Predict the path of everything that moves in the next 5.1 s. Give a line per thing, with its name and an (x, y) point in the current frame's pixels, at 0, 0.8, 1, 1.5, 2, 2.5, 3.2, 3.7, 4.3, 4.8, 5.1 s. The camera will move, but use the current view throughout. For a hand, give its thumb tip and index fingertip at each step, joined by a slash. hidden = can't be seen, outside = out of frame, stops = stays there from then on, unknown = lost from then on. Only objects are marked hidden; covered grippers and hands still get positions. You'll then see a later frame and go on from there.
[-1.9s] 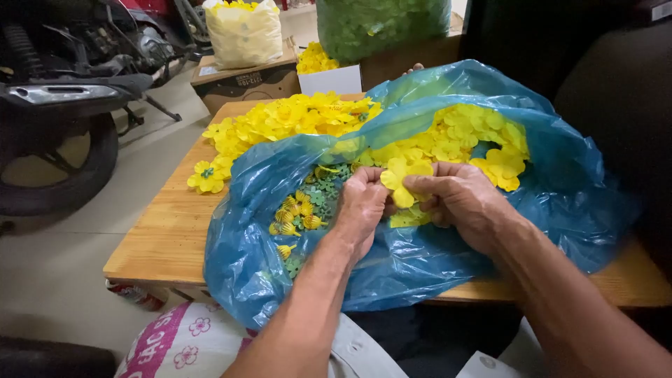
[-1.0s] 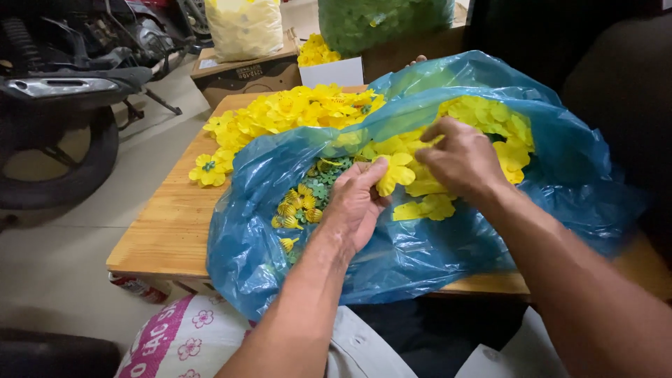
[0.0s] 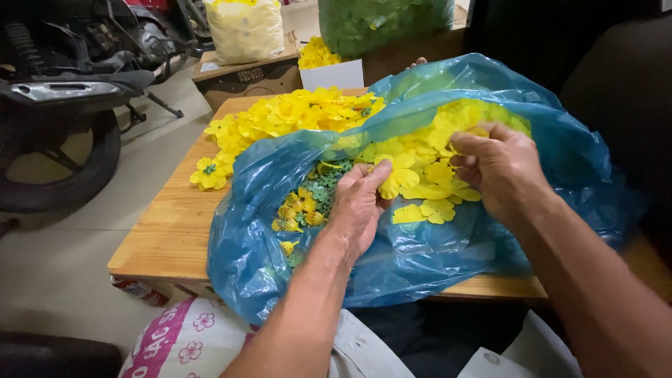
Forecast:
yellow fabric flower: (399, 175) (398, 178) (399, 177) (397, 176) (397, 178) (399, 181) (400, 173) (334, 143) (310, 145) (366, 158) (381, 166)
yellow fabric petal layer: (458, 138) (416, 171) (416, 171) (414, 171) (406, 168) (405, 170) (402, 170) hidden hidden hidden hidden
small green plastic calyx: hidden hidden hidden hidden hidden hidden hidden hidden hidden (396, 143) (387, 164)
left hand: (391, 159)/(384, 170) (393, 170)/(393, 175) (389, 170)/(394, 175) (387, 172)/(392, 175) (381, 163)/(389, 177) (398, 164)/(392, 178) (395, 157)/(391, 168) (320, 135)/(320, 147) (296, 134)/(296, 145) (352, 150)/(349, 163) (373, 157)/(372, 173)
right hand: (451, 140)/(462, 133) (408, 172)/(413, 174) (410, 174)/(413, 174) (407, 180)/(411, 179) (405, 174)/(413, 176) (405, 174)/(411, 181) (412, 170)/(413, 177) (362, 188)/(357, 182) (314, 199)/(310, 194) (400, 146)/(397, 151) (394, 161)/(394, 170)

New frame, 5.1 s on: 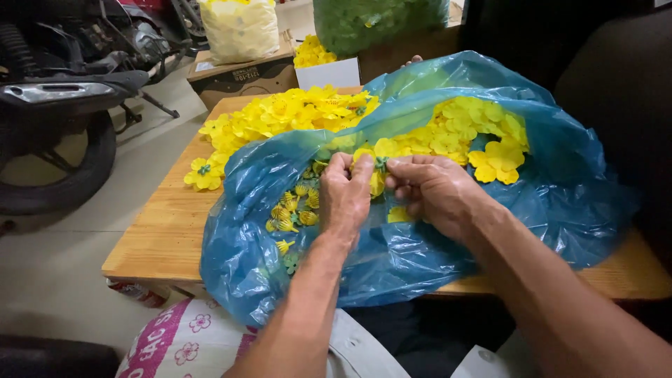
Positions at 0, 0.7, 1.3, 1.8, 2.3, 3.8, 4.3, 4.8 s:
yellow fabric flower: (375, 166) (376, 171) (374, 170) (389, 163) (393, 168) (385, 165) (385, 165) (351, 95)
left hand: (367, 157)/(366, 173) (367, 164)/(369, 178) (364, 154)/(367, 169) (340, 148)/(366, 161) (350, 146)/(361, 167) (390, 161)/(384, 172) (392, 163)/(384, 181) (350, 94)/(344, 102)
right hand: (387, 161)/(388, 170) (388, 171)/(388, 178) (380, 167)/(381, 161) (369, 174)/(387, 171) (389, 159)/(399, 170) (398, 150)/(392, 172) (401, 148)/(391, 177) (418, 145)/(391, 166)

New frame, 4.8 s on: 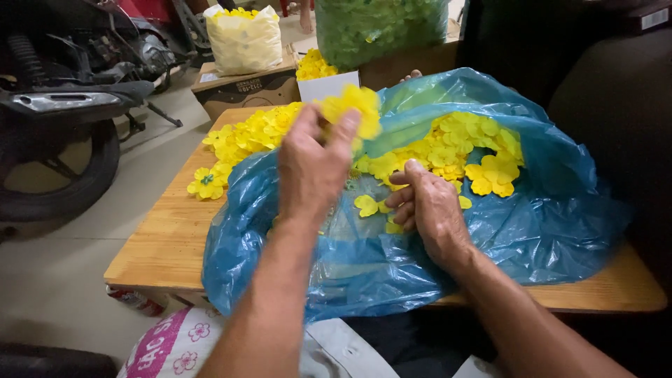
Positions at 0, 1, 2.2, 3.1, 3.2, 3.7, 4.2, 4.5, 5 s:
yellow fabric flower: (352, 112) (288, 132) stops
left hand: (351, 111)/(346, 117) (273, 136)/(273, 124) (405, 187)/(406, 198) stops
right hand: (417, 158)/(391, 178) (414, 159)/(390, 180) (406, 159)/(392, 185) stops

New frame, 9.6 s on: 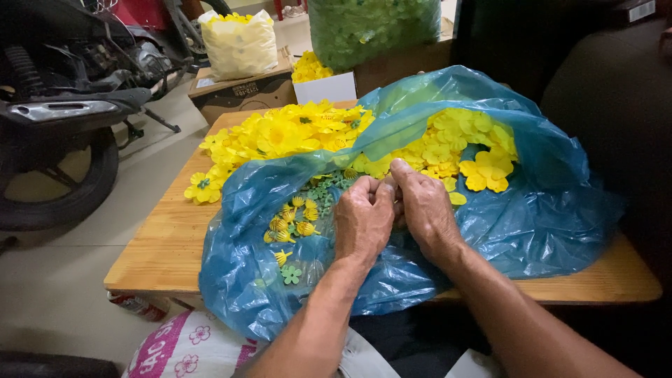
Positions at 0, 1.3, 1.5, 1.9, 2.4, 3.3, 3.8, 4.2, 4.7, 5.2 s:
small yellow fabric petal layer: hidden hidden hidden hidden hidden hidden (400, 171) (391, 178) (389, 183) (386, 184)
left hand: (388, 183)/(392, 194) (372, 169)/(368, 160) (377, 173)/(371, 168) (385, 158)/(374, 164) (333, 175)/(341, 175) (359, 176)/(351, 172) (368, 185)/(376, 175) (383, 195)/(384, 184) (382, 195)/(384, 184) (377, 174)/(380, 180)
right hand: (398, 154)/(390, 190) (411, 157)/(391, 176) (405, 156)/(390, 168) (406, 157)/(403, 161) (396, 175)/(399, 173) (388, 177)/(392, 175) (402, 172)/(403, 171) (390, 179)/(396, 179) (388, 187)/(390, 181) (387, 187)/(390, 182)

